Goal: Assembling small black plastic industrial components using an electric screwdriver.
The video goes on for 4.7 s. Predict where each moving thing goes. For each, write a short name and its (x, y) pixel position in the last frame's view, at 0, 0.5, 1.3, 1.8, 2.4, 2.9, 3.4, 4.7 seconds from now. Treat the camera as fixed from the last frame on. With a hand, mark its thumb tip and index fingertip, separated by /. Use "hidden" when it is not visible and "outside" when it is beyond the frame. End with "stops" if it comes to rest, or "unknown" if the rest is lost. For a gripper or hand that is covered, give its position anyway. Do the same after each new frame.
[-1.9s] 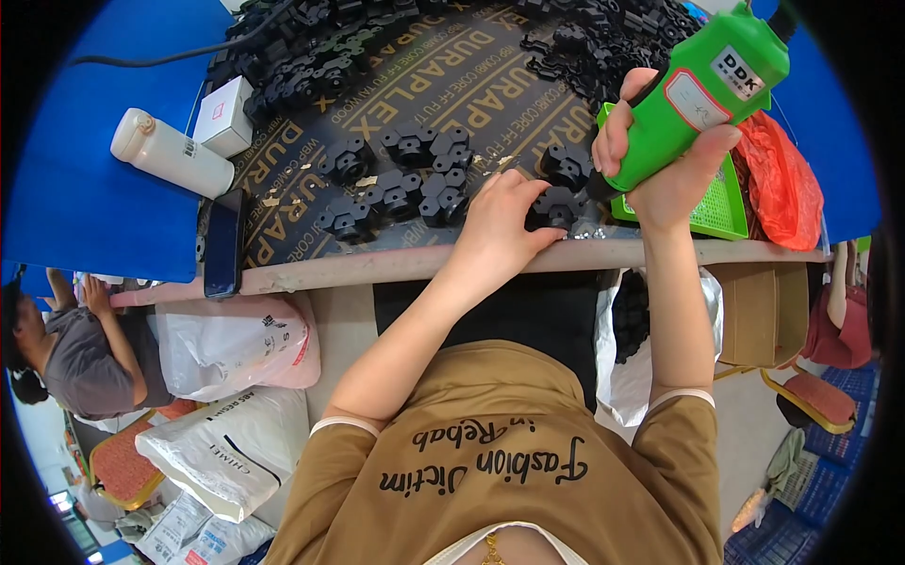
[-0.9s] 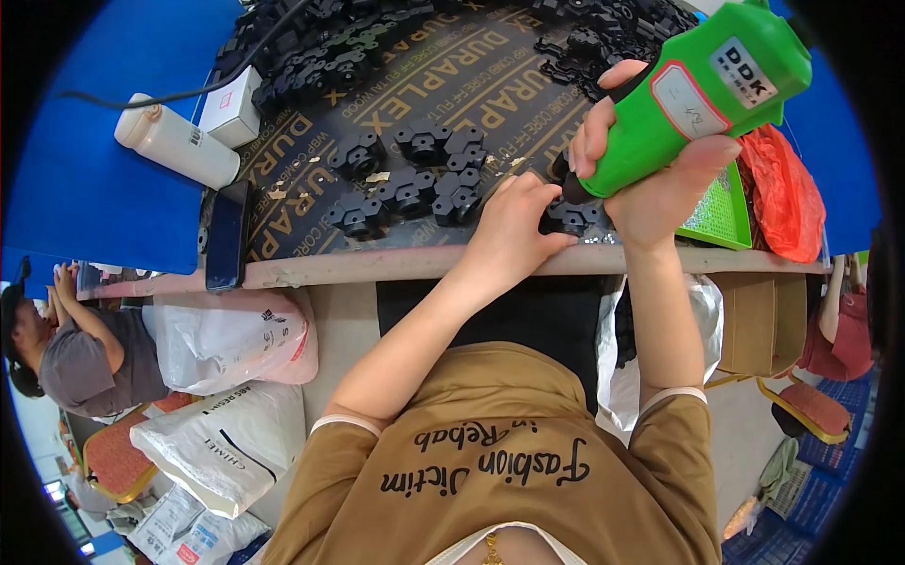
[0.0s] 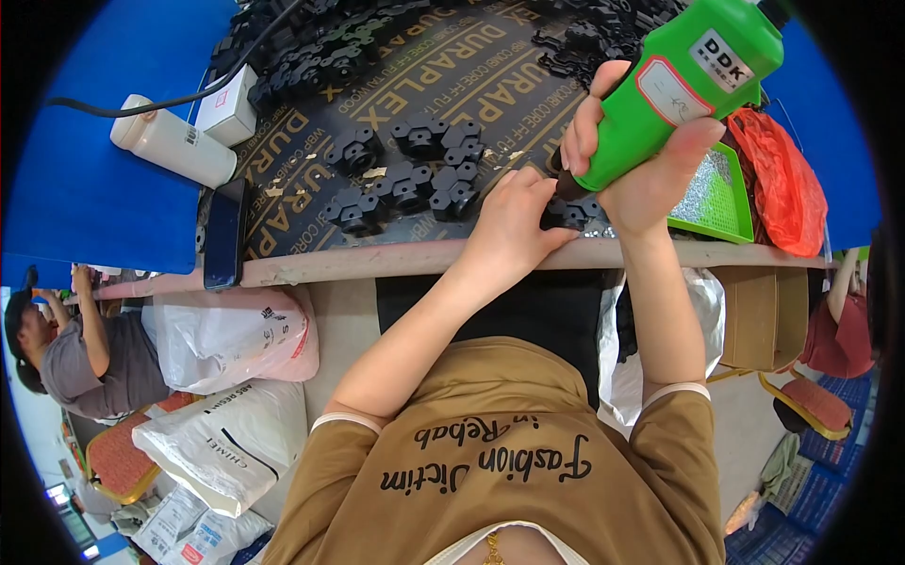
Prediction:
green electric screwdriver: (667, 99) (775, 151) (767, 167) (751, 159) (725, 130) (728, 138) (759, 152) (679, 105)
black plastic lobed component: (568, 213) (527, 181) (494, 173) stops
black plastic lobed component: (577, 163) (577, 163) (585, 211) (575, 215) (576, 214) (577, 214) (578, 214) (584, 219)
left hand: (568, 235)/(557, 194) (529, 212)/(523, 156) (584, 236)/(585, 184) (579, 238)/(577, 195) (579, 240)/(577, 196) (580, 238)/(577, 197) (576, 242)/(575, 192) (580, 241)/(572, 204)
right hand: (738, 148)/(578, 76) (836, 222)/(705, 72) (816, 235)/(703, 97) (810, 230)/(686, 99) (780, 186)/(653, 91) (779, 195)/(651, 97) (833, 233)/(691, 71) (742, 160)/(580, 85)

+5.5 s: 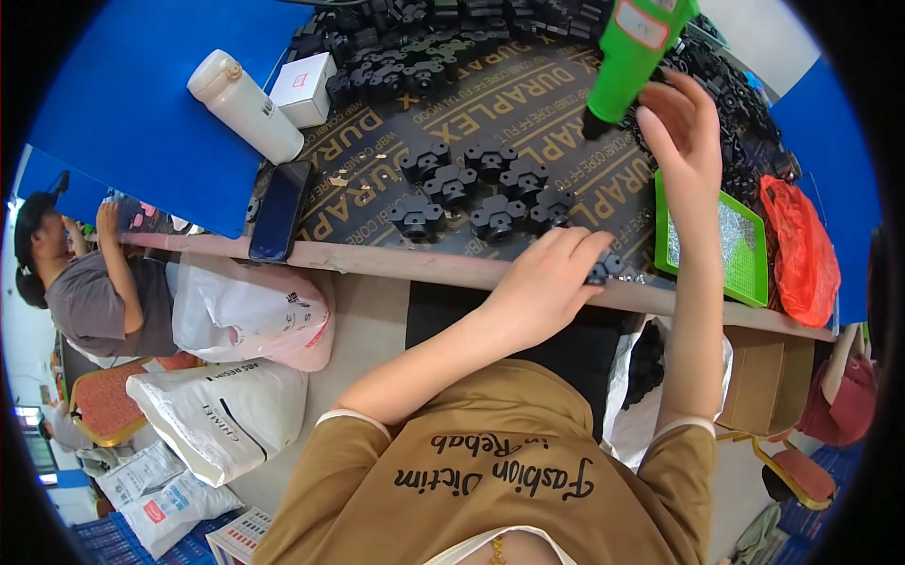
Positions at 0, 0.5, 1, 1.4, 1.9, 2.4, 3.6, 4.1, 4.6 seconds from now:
large bunch of black components: (495, 209) (483, 216) (481, 215) (513, 246) (687, 374) hidden hidden hidden hidden
small bunch of black components: (452, 168) (452, 168) (466, 152) (465, 155) (465, 155) (466, 154) (613, 372) hidden hidden
left hand: (592, 292)/(603, 239) (432, 261)/(419, 211) (471, 262)/(485, 173) (492, 296)/(513, 230) (657, 407)/(697, 359) (480, 201)/(461, 147) (593, 407)/(629, 346) (571, 391)/(593, 361) (468, 56)/(458, 41)
right hand: (634, 123)/(655, 85) (519, 265)/(535, 175) (502, 236)/(499, 171) (531, 272)/(533, 206) (694, 408)/(719, 357) (664, 368)/(671, 339) (737, 363)/(745, 346) (699, 332)/(697, 327) (617, 264)/(615, 261)

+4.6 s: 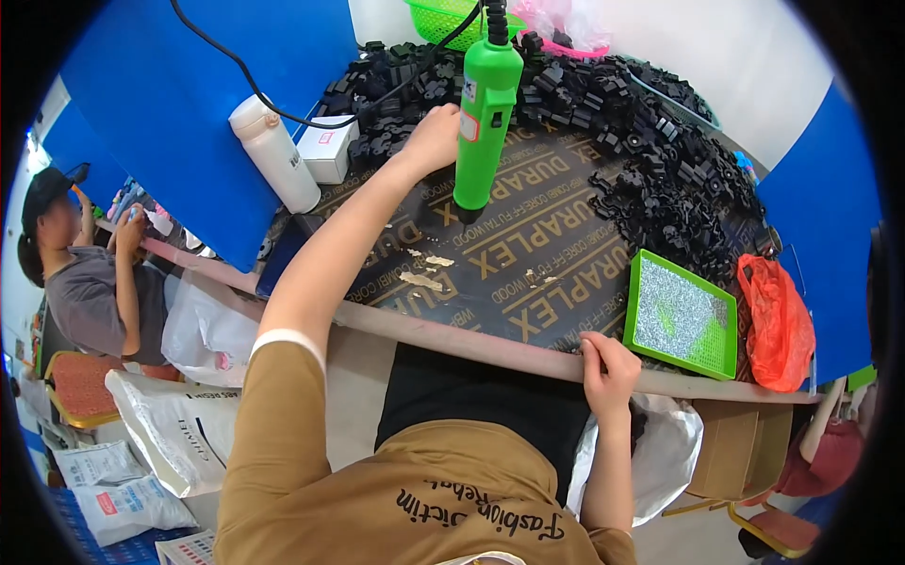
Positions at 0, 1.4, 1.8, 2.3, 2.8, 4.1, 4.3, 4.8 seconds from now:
black plastic lobed component: hidden hidden hidden hidden (459, 235) (520, 299) (519, 304) (518, 289)
black plastic lobed component: hidden (507, 171) (498, 198) (498, 198) (564, 296) (597, 311) (573, 317) (569, 322)
left hand: (475, 139)/(469, 122) (506, 178)/(512, 154) (483, 178)/(490, 164) (429, 161)/(439, 151) (458, 253)/(457, 219) (512, 320)/(532, 268) (513, 327)/(531, 270) (516, 314)/(524, 263)
right hand: (588, 341)/(587, 338) (580, 347)/(583, 343) (583, 346)/(584, 342) (533, 257)/(527, 224) (564, 314)/(560, 270) (604, 321)/(603, 278) (580, 330)/(585, 285) (564, 333)/(574, 291)

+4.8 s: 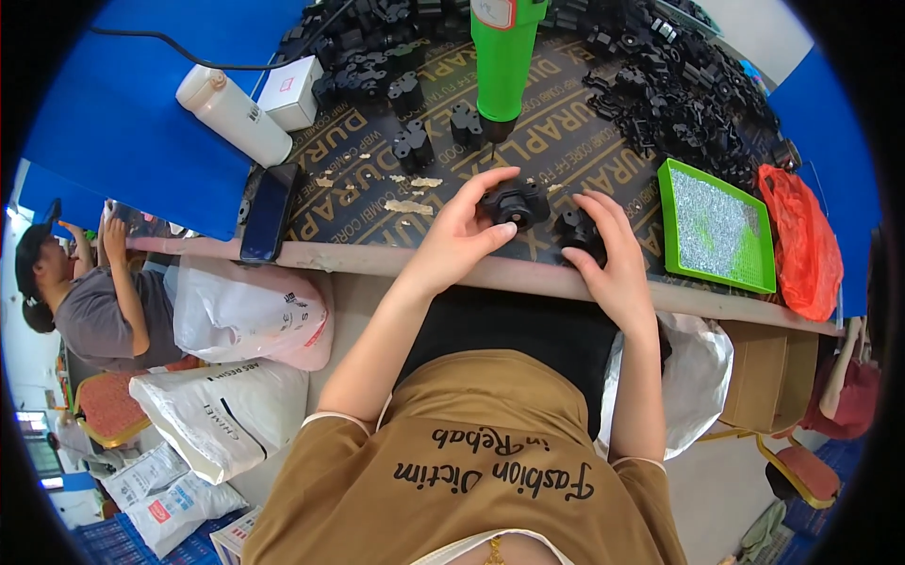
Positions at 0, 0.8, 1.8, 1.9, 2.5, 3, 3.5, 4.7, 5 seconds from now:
black plastic lobed component: (515, 203) (502, 213) (515, 249) (510, 267) (540, 241) (583, 248) (586, 234) stops
black plastic lobed component: (577, 234) (571, 225) (571, 225) (571, 225) (588, 218) (632, 194) (626, 218) (562, 224) (565, 243)
black plastic cover with pins: hidden (644, 118) (545, 253) (536, 271) hidden hidden hidden hidden hidden
black plastic cover with pins: hidden hidden hidden hidden hidden hidden hidden (630, 224) (611, 246)
left hand: (515, 232)/(517, 173) (514, 233)/(513, 185) (515, 265)/(522, 203) (534, 308)/(523, 221) (533, 259)/(543, 205) (560, 268)/(579, 218) (589, 271)/(578, 179) (567, 272)/(574, 190) (566, 284)/(580, 210)
right hand: (575, 249)/(580, 200) (646, 128)/(645, 105) (547, 263)/(549, 232) (532, 287)/(544, 255) (589, 236)/(599, 194) (636, 211)/(643, 171) (648, 225)/(625, 196) (638, 231)/(629, 180) (618, 253)/(603, 210)

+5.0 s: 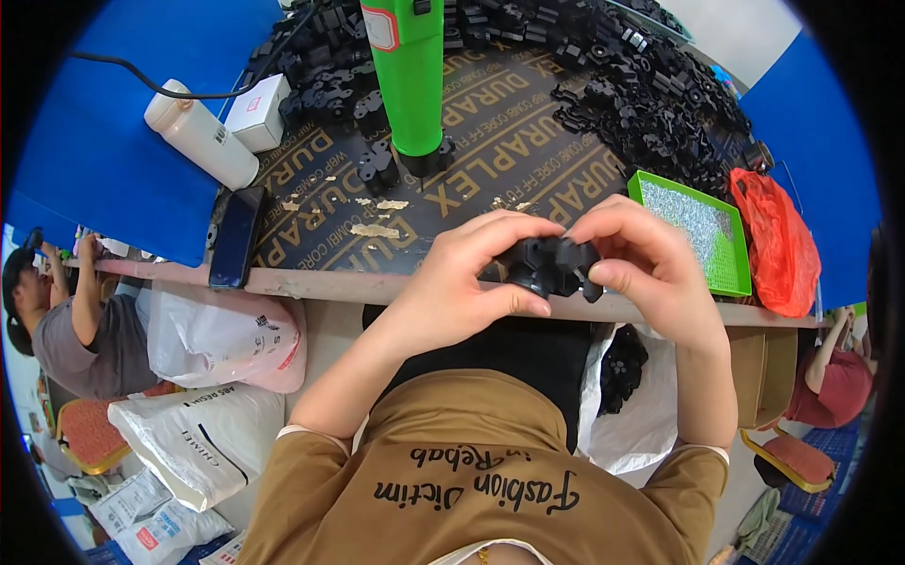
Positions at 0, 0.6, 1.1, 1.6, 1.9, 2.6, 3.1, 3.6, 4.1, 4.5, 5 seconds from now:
black plastic lobed component: (539, 266) (520, 283) (503, 177) (575, 214) (573, 230) (564, 229) stops
black plastic lobed component: (378, 168) (378, 168) (378, 168) (378, 168) (378, 168) (377, 173) (396, 212) (467, 235) (524, 264) stops
black plastic lobed component: (438, 151) (438, 151) (438, 151) (438, 151) (438, 151) (443, 147) (577, 148) (634, 182) (672, 267) (564, 319) (506, 283)
black plastic cover with pins: (585, 266) (541, 277) hidden hidden hidden hidden hidden hidden hidden hidden hidden
left hand: (540, 305)/(553, 230) (549, 307)/(539, 242) (529, 189)/(526, 150) (581, 227)/(587, 194) (582, 237)/(594, 202) (335, 181)/(402, 153) (348, 186)/(417, 186) (423, 197)/(488, 203) (527, 292)/(531, 237) (550, 368)/(545, 275) (527, 313)/(517, 248)
right hand: (592, 272)/(577, 230) (537, 305)/(534, 245) (594, 262)/(603, 224) (568, 281)/(582, 239) (566, 287)/(582, 254) (480, 133)/(434, 124) (588, 158)/(550, 116) (682, 161)/(596, 149) (698, 287)/(681, 234) (560, 348)/(589, 293) (584, 133)/(578, 120)

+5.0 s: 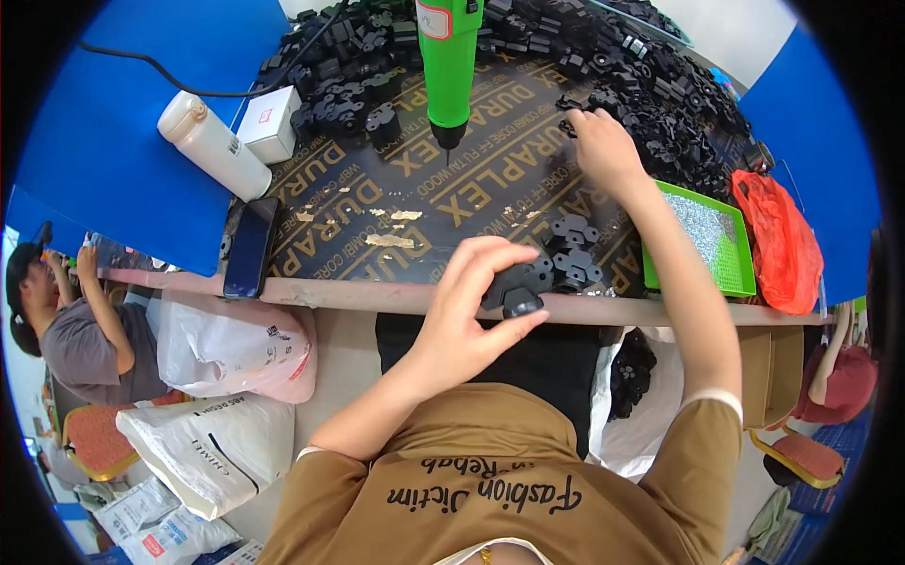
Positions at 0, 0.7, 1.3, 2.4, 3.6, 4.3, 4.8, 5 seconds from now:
black plastic lobed component: (515, 288) (518, 263) (530, 278) (519, 305) (531, 233) (516, 232) stops
black plastic lobed component: (382, 124) (382, 124) (382, 124) (382, 124) (382, 124) (375, 118) (372, 197) (408, 234)
black plastic cover with pins: (570, 126) (580, 156) (595, 277) (547, 322) hidden hidden hidden hidden
left hand: (536, 316)/(524, 254) (530, 307)/(514, 222) (530, 322)/(538, 244) (532, 304)/(530, 274) (539, 221)/(544, 207) (391, 129)/(373, 105) (341, 181)/(380, 158) (418, 234)/(418, 202)
right hand: (583, 139)/(577, 127) (594, 166)/(581, 146) (606, 278)/(590, 232) (549, 335)/(556, 299) (605, 260)/(609, 249) (579, 250)/(585, 212) (604, 244)/(604, 224) (603, 243)/(602, 224)

